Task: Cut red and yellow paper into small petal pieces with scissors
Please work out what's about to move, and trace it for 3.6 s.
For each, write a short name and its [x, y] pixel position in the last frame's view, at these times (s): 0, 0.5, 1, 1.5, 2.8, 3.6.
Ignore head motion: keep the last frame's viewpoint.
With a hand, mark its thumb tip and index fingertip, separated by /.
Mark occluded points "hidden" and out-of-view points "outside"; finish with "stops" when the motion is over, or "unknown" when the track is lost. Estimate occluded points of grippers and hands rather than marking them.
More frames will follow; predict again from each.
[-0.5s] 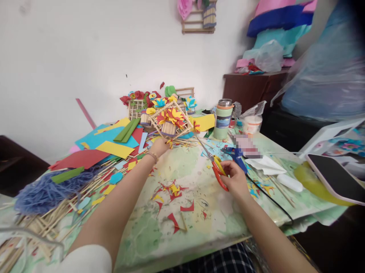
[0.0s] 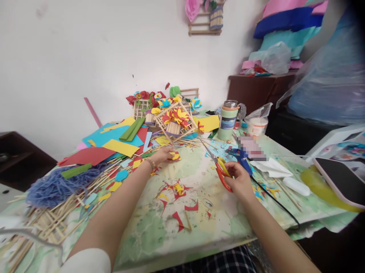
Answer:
red and yellow handled scissors: [219, 165] [221, 164] [219, 163] [220, 164] [193, 159] [192, 154]
left hand: [177, 156]/[177, 154] [171, 149]/[173, 147] [179, 179]/[182, 176] [188, 182]/[190, 174] [137, 163]/[141, 158] [144, 164]/[146, 162]
right hand: [225, 177]/[223, 169] [224, 176]/[224, 168] [224, 176]/[224, 168] [224, 176]/[224, 168] [189, 168]/[192, 160] [185, 159]/[191, 161]

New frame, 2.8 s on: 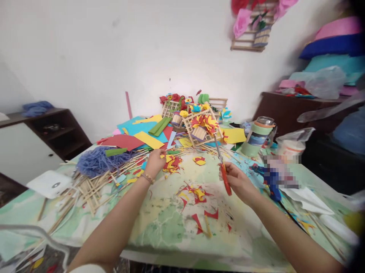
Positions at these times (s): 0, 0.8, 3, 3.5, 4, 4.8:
red and yellow handled scissors: [223, 167] [221, 162] hidden hidden [224, 171] [211, 182]
small yellow paper piece: hidden hidden [197, 174] [159, 160] [211, 170] [201, 153]
left hand: [162, 158]/[166, 154] [167, 160]/[168, 159] [197, 172]/[194, 177] [164, 159]/[164, 163] [214, 170]/[205, 178] [201, 153]/[201, 165]
right hand: [219, 175]/[220, 168] [214, 165]/[216, 168] unknown

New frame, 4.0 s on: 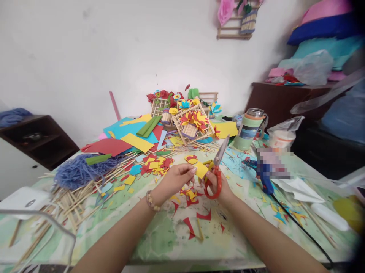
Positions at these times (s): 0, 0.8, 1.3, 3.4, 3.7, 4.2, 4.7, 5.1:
red and yellow handled scissors: [214, 169] [201, 183] hidden [200, 183] stops
small yellow paper piece: [200, 170] [187, 153] [183, 154] [187, 155] stops
left hand: [202, 170]/[194, 179] [186, 153]/[188, 166] [181, 155]/[183, 168] [185, 158]/[189, 170] [184, 158]/[187, 170] stops
right hand: [204, 168]/[204, 169] [192, 190]/[191, 190] unknown

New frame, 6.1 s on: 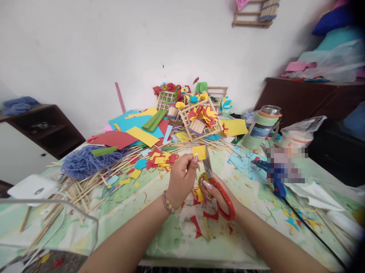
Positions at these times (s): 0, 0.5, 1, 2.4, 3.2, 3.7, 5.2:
red and yellow handled scissors: [211, 179] [211, 179] [211, 179] [211, 179] [213, 178] [215, 177] [221, 175]
right hand: [202, 182]/[204, 188] [203, 182]/[206, 188] [203, 184]/[203, 187] [203, 184]/[204, 185] [204, 184]/[208, 185] [205, 182]/[211, 185] [211, 184]/[223, 184]

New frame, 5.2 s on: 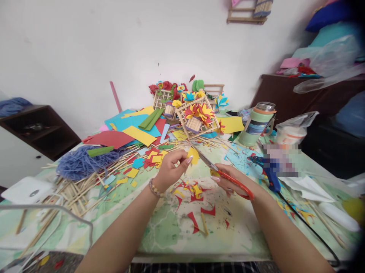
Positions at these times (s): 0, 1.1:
red and yellow handled scissors: [217, 171] [227, 164]
small yellow paper piece: [193, 155] [205, 179]
left hand: [194, 157]/[187, 169] [205, 179]/[199, 183]
right hand: [207, 180]/[219, 180] [206, 168]/[214, 168]

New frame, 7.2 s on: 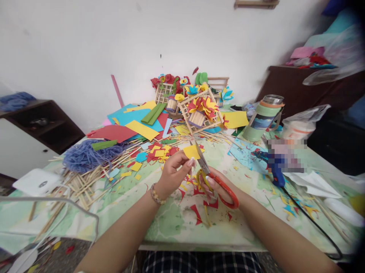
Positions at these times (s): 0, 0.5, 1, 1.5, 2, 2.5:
left hand: [195, 160]/[192, 167] [192, 159]/[190, 166] [196, 162]/[192, 168] [192, 162]/[189, 168] [187, 156]/[186, 159] [186, 156]/[185, 158]

